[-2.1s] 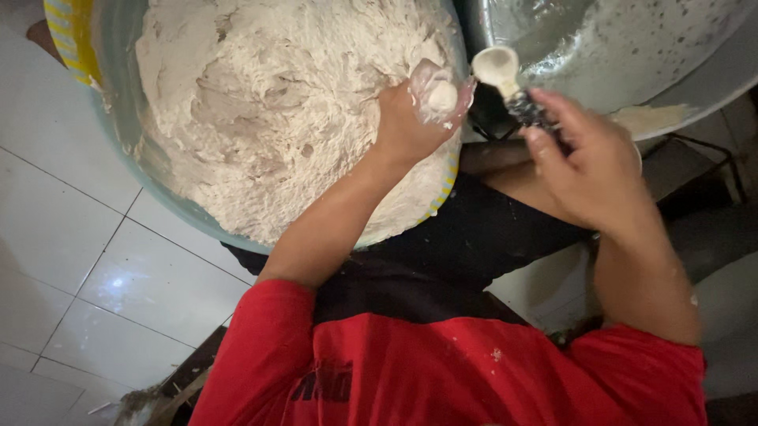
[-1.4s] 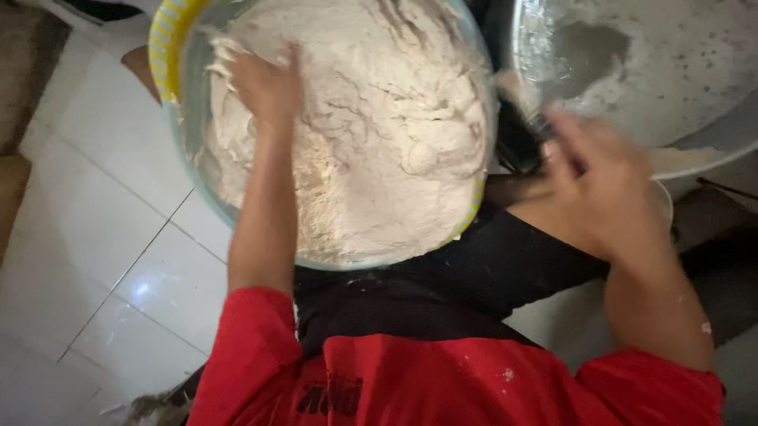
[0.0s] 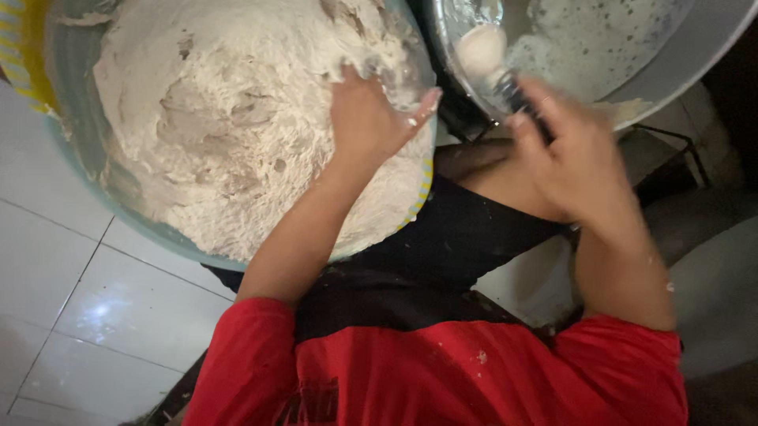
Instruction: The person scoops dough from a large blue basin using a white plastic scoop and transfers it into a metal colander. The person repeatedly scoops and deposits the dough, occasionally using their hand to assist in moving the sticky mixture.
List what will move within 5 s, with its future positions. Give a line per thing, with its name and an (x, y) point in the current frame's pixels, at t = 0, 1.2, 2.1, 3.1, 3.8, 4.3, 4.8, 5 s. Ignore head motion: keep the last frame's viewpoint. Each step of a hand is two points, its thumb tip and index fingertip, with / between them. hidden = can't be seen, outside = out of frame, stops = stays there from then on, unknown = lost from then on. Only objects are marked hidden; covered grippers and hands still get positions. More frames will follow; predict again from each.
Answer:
white scoop with black handle: (501, 80) (517, 49) (306, 229) (543, 29) (487, 100) (513, 77) (488, 94) (464, 109)
mass of sticky pale dough: (261, 124) (284, 140) (278, 139) (298, 117) (291, 103) (292, 104) (287, 104) (281, 109)
left hand: (430, 96)/(392, 84) (405, 99)/(377, 74) (367, 89)/(337, 72) outside/(182, 2) (461, 96)/(436, 76) (457, 80)/(424, 67) (458, 89)/(433, 72) (454, 95)/(443, 77)
right hand: (518, 122)/(520, 80) (532, 79)/(536, 56) (321, 241)/(313, 217) (554, 73)/(568, 31) (519, 135)/(520, 98) (532, 118)/(532, 75) (517, 129)/(516, 87) (490, 139)/(485, 98)

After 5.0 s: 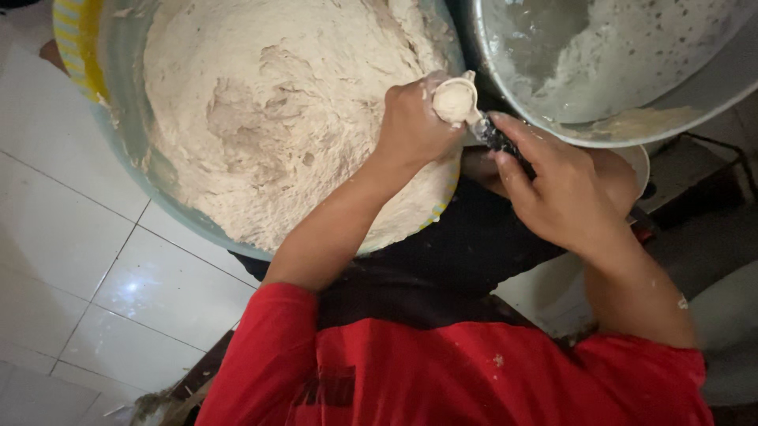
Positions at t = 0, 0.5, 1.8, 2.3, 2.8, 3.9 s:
white scoop with black handle: (476, 121) (559, 62) (575, 74) (488, 104) (508, 88) (512, 96)
mass of sticky pale dough: (296, 118) (302, 121) (317, 132) (307, 116) (300, 118) (306, 103)
left hand: (468, 105)/(456, 88) (464, 95)/(437, 102) (448, 86)/(429, 107) (464, 101)/(441, 89) (451, 98)/(422, 81) (441, 152)/(402, 98)
right hand: (502, 152)/(497, 111) (574, 92)/(585, 59) (576, 113)/(583, 90) (509, 141)/(513, 98) (522, 130)/(527, 82) (533, 137)/(533, 90)

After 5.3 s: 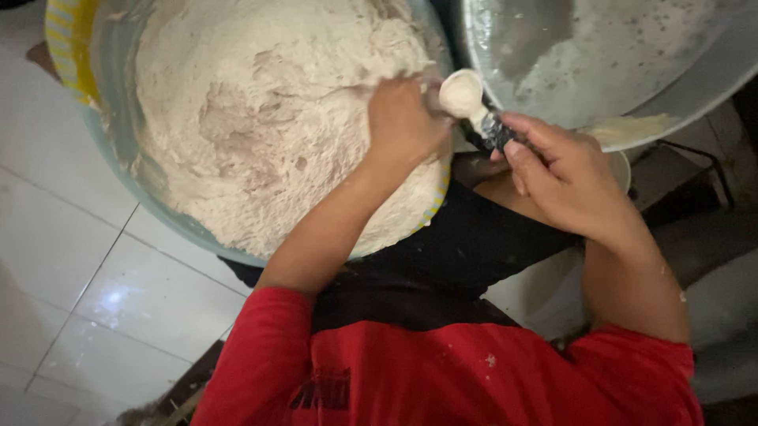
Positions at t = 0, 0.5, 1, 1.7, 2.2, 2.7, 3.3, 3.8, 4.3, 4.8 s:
white scoop with black handle: (481, 117) (504, 100) (499, 98) (451, 130) (476, 116) (558, 53) (483, 115) (503, 95) (482, 113) (519, 84)
mass of sticky pale dough: (288, 121) (281, 117) (277, 127) (278, 128) (301, 128) (298, 137) (288, 125) stops
left hand: (455, 117)/(441, 88) (456, 91)/(428, 88) (448, 105)/(415, 96) (448, 109)/(430, 102) (353, 80)/(353, 96) outside/(328, 11) (455, 108)/(432, 85) (450, 101)/(416, 90) (460, 103)/(436, 87) (457, 109)/(424, 88)
right hand: (512, 150)/(500, 119) (530, 139)/(529, 97) (520, 143)/(516, 99) (478, 160)/(469, 122) (498, 144)/(502, 109) (559, 94)/(577, 43) (505, 151)/(503, 113) (521, 138)/(524, 95) (511, 144)/(510, 103) (532, 122)/(534, 85)

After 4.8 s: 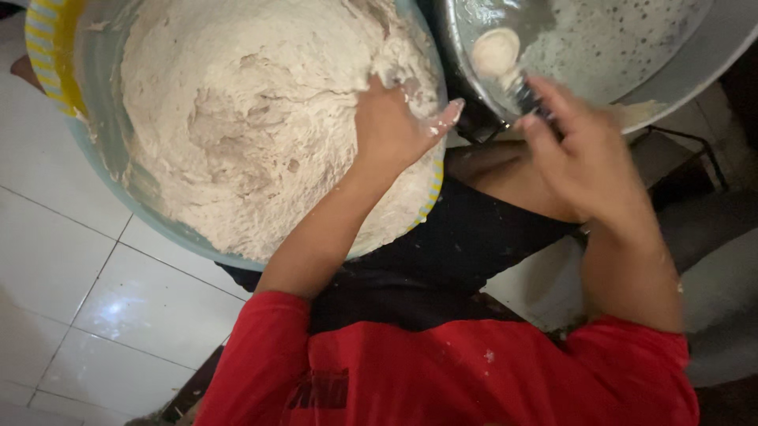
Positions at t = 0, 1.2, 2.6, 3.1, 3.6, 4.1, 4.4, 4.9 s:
white scoop with black handle: (515, 82) (534, 46) (502, 70) (466, 102) (502, 77) (464, 110) (460, 122) (544, 56)
left hand: (454, 108)/(420, 87) (434, 161)/(393, 123) (444, 103)/(402, 91) (445, 95)/(424, 82) (444, 111)/(411, 95) (447, 103)/(421, 93) (447, 120)/(431, 91) (447, 95)/(423, 98)
right hand: (529, 119)/(531, 82) (546, 84)/(551, 39) (522, 108)/(522, 73) (489, 136)/(487, 97) (520, 115)/(522, 74) (492, 144)/(486, 103) (487, 153)/(470, 119) (548, 103)/(550, 64)

